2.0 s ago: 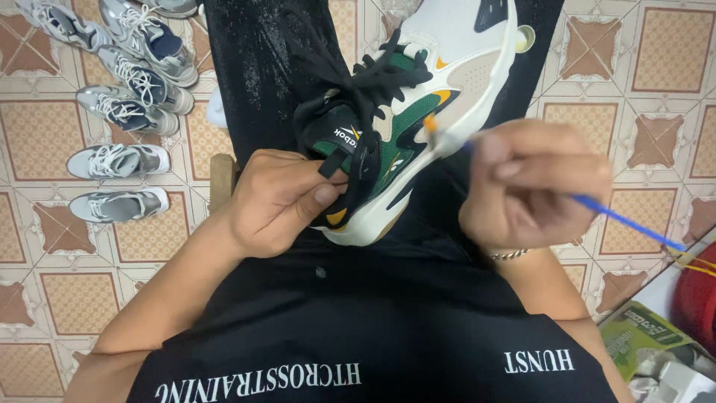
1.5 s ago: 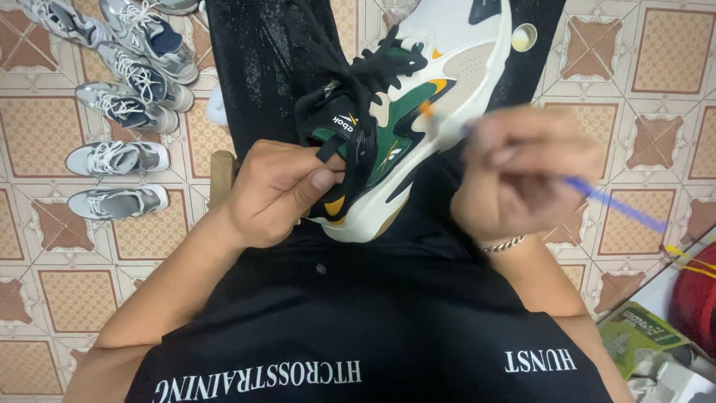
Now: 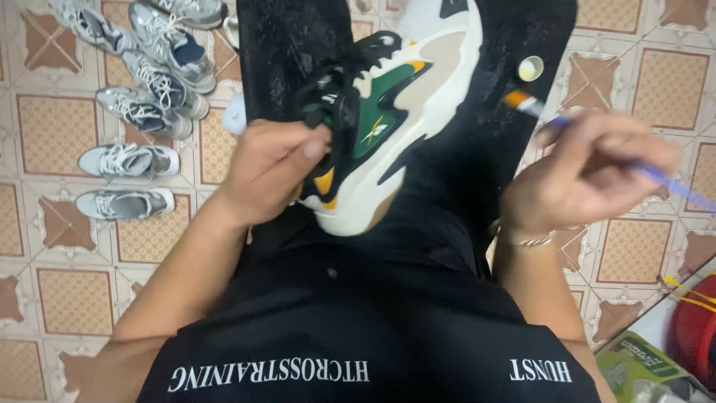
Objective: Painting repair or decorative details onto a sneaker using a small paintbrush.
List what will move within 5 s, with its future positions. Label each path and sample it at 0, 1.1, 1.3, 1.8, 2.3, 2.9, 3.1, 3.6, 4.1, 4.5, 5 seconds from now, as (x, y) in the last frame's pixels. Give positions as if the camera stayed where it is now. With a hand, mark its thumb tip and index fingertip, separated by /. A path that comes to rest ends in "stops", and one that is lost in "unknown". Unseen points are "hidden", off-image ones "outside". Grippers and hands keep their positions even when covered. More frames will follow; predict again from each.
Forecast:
green, white and black Reebok sneaker: (386, 112) (274, 78) (285, 89) (312, 123) (324, 123) (326, 117) (328, 118) (327, 118) (317, 125) (301, 120) (300, 125)
small blue paintbrush: (615, 153) (618, 108) (599, 139) (533, 162) (533, 176) (516, 184) (526, 185) (533, 187) (519, 200) (542, 189) (553, 190)
left hand: (317, 142)/(321, 162) (240, 62)/(228, 68) (260, 77)/(245, 66) (287, 112)/(269, 105) (297, 115)/(279, 112) (303, 104)/(281, 102) (302, 106)/(283, 97) (296, 103)/(277, 101) (287, 114)/(272, 102) (265, 116)/(246, 103) (263, 125)/(238, 111)
right hand: (578, 116)/(608, 139) (584, 83)/(604, 92) (575, 105)/(597, 126) (484, 129)/(518, 148) (484, 141)/(515, 165) (467, 146)/(500, 171) (476, 144)/(508, 168) (496, 150)/(523, 175) (481, 163)/(517, 182) (489, 161)/(520, 183) (506, 162)/(534, 187)

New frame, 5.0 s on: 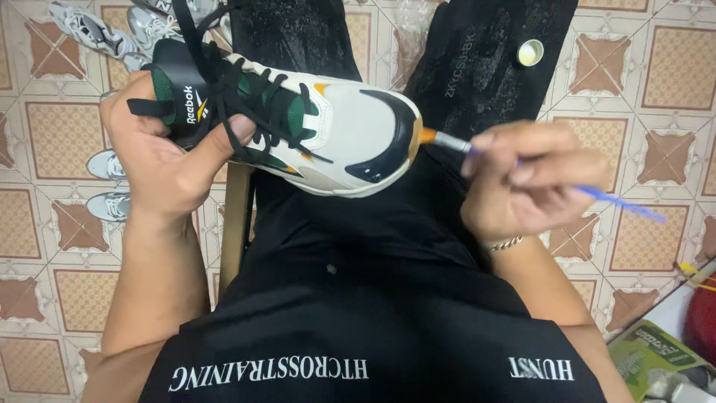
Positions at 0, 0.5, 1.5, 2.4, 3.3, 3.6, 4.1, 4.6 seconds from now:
green, white and black Reebok sneaker: (285, 121) (289, 137) (268, 74) (267, 85) (270, 88) (270, 89) (270, 84) (266, 83)
small blue paintbrush: (543, 175) (525, 215) (604, 60) (463, 94) (461, 107) (453, 103) (473, 101) (467, 119)
left hand: (247, 122)/(222, 110) (256, 147)/(225, 116) (285, 112)/(267, 79) (287, 104)/(266, 97) (294, 118)/(280, 112) (294, 121)/(284, 114) (296, 119)/(279, 118) (289, 112)/(272, 113)
right hand: (494, 149)/(523, 173) (482, 167)/(515, 189) (574, 40)/(592, 53) (430, 86)/(456, 90) (417, 94)/(440, 104) (415, 93)/(439, 99) (430, 87)/(453, 94) (424, 103)/(447, 110)

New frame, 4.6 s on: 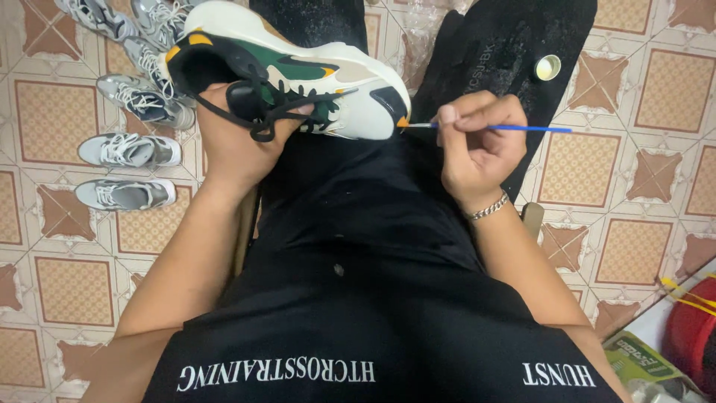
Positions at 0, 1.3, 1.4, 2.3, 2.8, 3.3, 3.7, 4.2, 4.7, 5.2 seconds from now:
green, white and black Reebok sneaker: (289, 76) (284, 70) (286, 72) (294, 96) (335, 111) (338, 108) (331, 54) (352, 115) (396, 152) (399, 160)
small blue paintbrush: (486, 127) (485, 118) (482, 127) (584, 168) (528, 216) (509, 215) (668, 140) (609, 92) (643, 173) (542, 197)
left hand: (309, 107)/(292, 107) (298, 96)/(281, 92) (299, 97)/(281, 92) (303, 142)/(309, 121) (335, 191)/(343, 178) (343, 180)/(356, 170) (322, 144)/(321, 124) (313, 157)/(318, 106) (330, 200)/(347, 151) (335, 224)/(353, 172)
right hand: (444, 108)/(467, 117) (452, 107)/(475, 116) (445, 111)/(470, 120) (557, 139)/(585, 155) (462, 182)/(518, 194) (452, 175)/(499, 194) (632, 100)/(669, 125) (579, 71)/(596, 82) (622, 143)/(651, 162) (465, 144)/(517, 179)

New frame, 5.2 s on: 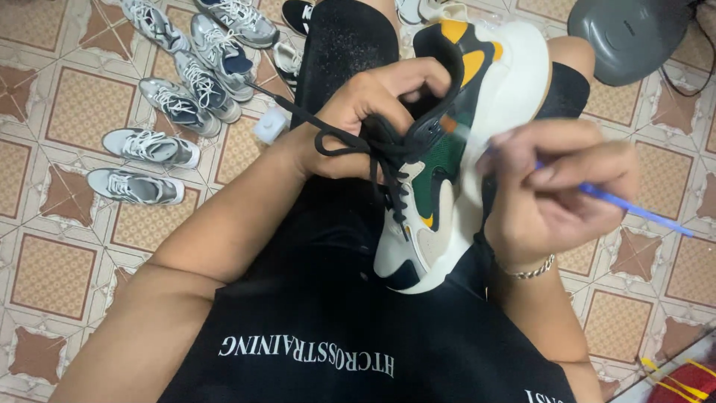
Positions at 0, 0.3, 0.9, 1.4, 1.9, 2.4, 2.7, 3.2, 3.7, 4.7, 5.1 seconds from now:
small blue paintbrush: (568, 182) (549, 215) (566, 211) (564, 221) (597, 191) (613, 173) (604, 192) (609, 191) (605, 169) (579, 213) (627, 149)
left hand: (393, 194)/(408, 161) (398, 195)/(415, 163) (398, 198)/(408, 165) (404, 199)/(420, 166) (402, 199)/(412, 174) (397, 209)/(412, 175) (393, 211)/(412, 176) (398, 206)/(413, 182) (393, 215)/(414, 183) (398, 198)/(400, 176) (398, 213)/(419, 195)
right hand: (513, 139)/(550, 169) (497, 169)/(535, 195) (509, 153)/(549, 188) (501, 159)/(554, 193) (524, 139)/(575, 170) (537, 128)/(580, 160) (530, 144)/(578, 174) (534, 159)/(587, 177) (541, 138)/(595, 173) (496, 172)/(549, 190) (560, 110)/(611, 146)

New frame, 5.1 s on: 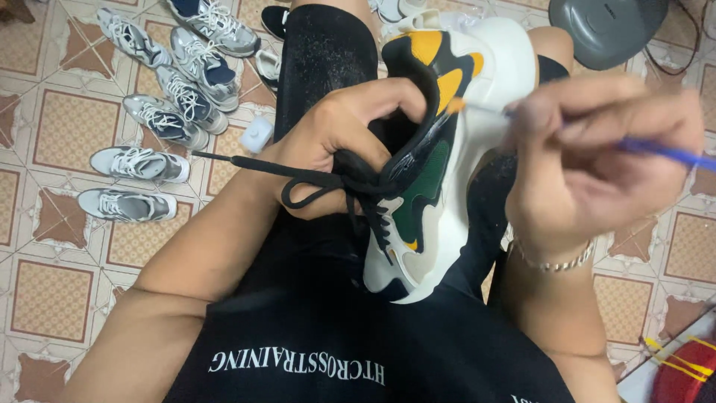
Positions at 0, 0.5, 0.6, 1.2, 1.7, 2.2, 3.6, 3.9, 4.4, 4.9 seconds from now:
green, white and black Reebok sneaker: (439, 157) (442, 154) (443, 154) (446, 153) (408, 145) (361, 151) (389, 150) stops
small blue paintbrush: (599, 138) (593, 181) (597, 161) (583, 183) (665, 148) (599, 141) (492, 219) (498, 238) (490, 250) (499, 231)
left hand: (379, 215)/(400, 196) (385, 219)/(394, 196) (378, 219)/(389, 195) (387, 215)/(393, 197) (339, 201)/(349, 162) (304, 158)/(326, 143) (340, 181)/(344, 171) (344, 175)/(351, 164) (341, 180)/(351, 167) (347, 195)/(357, 173)
right hand: (531, 102)/(583, 135) (528, 128)/(581, 167) (537, 122)/(589, 158) (519, 145)/(577, 169) (671, 132)/(682, 154) (575, 117)/(588, 133) (436, 190)/(474, 199) (438, 204)/(474, 218) (439, 219)/(468, 233) (449, 191)/(486, 209)

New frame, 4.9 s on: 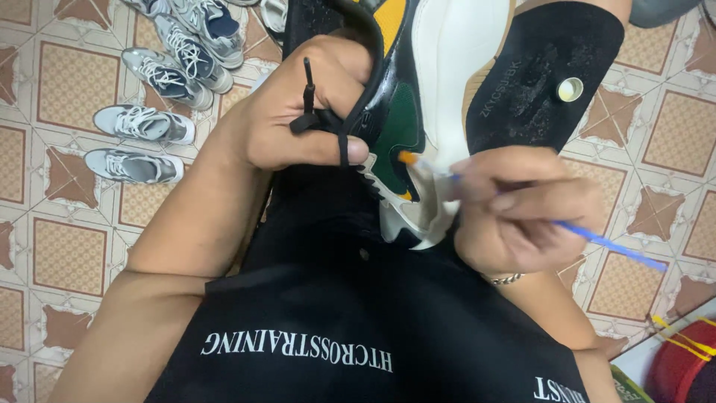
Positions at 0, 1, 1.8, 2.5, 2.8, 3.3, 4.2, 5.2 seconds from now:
green, white and black Reebok sneaker: (414, 114) (424, 109) (456, 113) (465, 118) (467, 121) (467, 117) (467, 120) (412, 74)
small blue paintbrush: (533, 213) (530, 204) (670, 168) (688, 168) (706, 173) outside outside outside
left hand: (357, 165)/(369, 139) (357, 181)/(345, 156) (366, 236)/(349, 191) (371, 240)/(349, 198) (376, 244)/(349, 201) (369, 248)/(344, 201) (379, 238)/(358, 198) (364, 148)/(336, 134)
right hand: (475, 164)/(519, 186) (481, 161)/(514, 189) (553, 106)/(632, 143) (583, 88)/(660, 139) (597, 112)/(672, 154) (598, 97)/(673, 149) (588, 62)/(672, 110) outside

